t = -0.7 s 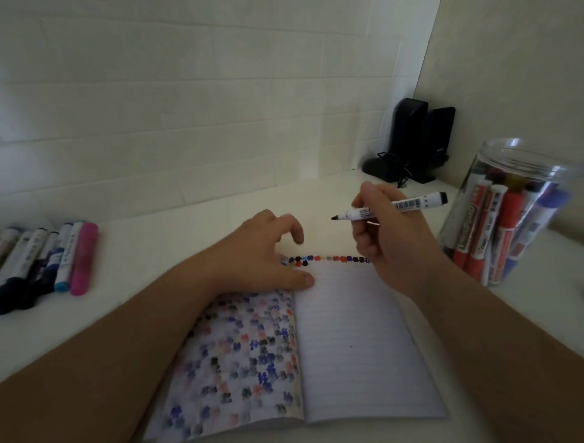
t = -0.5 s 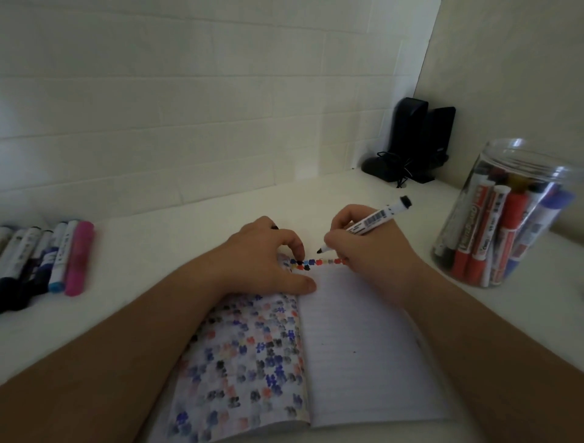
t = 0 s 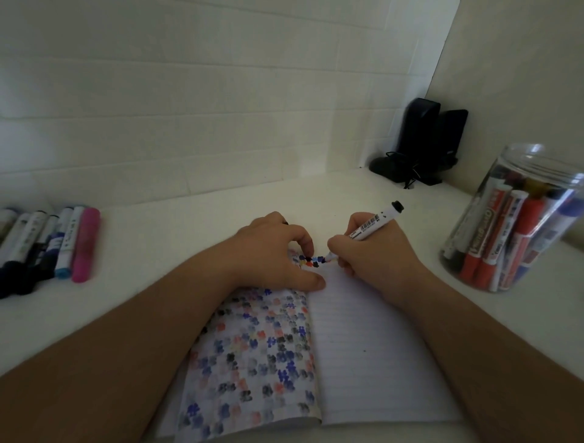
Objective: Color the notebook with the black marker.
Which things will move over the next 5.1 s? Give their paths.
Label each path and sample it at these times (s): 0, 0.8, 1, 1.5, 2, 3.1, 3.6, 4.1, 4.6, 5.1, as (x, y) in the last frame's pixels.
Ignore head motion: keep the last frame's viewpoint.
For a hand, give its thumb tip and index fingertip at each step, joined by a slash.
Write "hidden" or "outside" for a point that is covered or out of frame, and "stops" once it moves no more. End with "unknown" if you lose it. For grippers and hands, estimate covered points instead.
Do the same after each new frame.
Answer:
white-barreled black marker: (363, 232) (361, 232) (360, 230) (360, 233) (360, 232) (364, 221) (359, 218) (363, 172) outside outside
black marker cap: (285, 224) hidden hidden hidden hidden (312, 229) (341, 247) (331, 223) (487, 170) outside
left hand: (325, 283)/(315, 254) (323, 282)/(315, 253) (324, 283)/(315, 253) (325, 283)/(316, 252) (325, 281)/(316, 252) (313, 238)/(320, 187) (351, 276)/(331, 248) (341, 241)/(313, 233) (337, 279)/(334, 262) (334, 286)/(335, 265)
right hand: (336, 245)/(349, 249) (334, 247)/(346, 250) (332, 247)/(351, 248) (333, 250)/(347, 252) (335, 248)/(350, 250) (353, 213)/(355, 220) (360, 192)/(358, 221) (338, 204)/(327, 230) outside outside

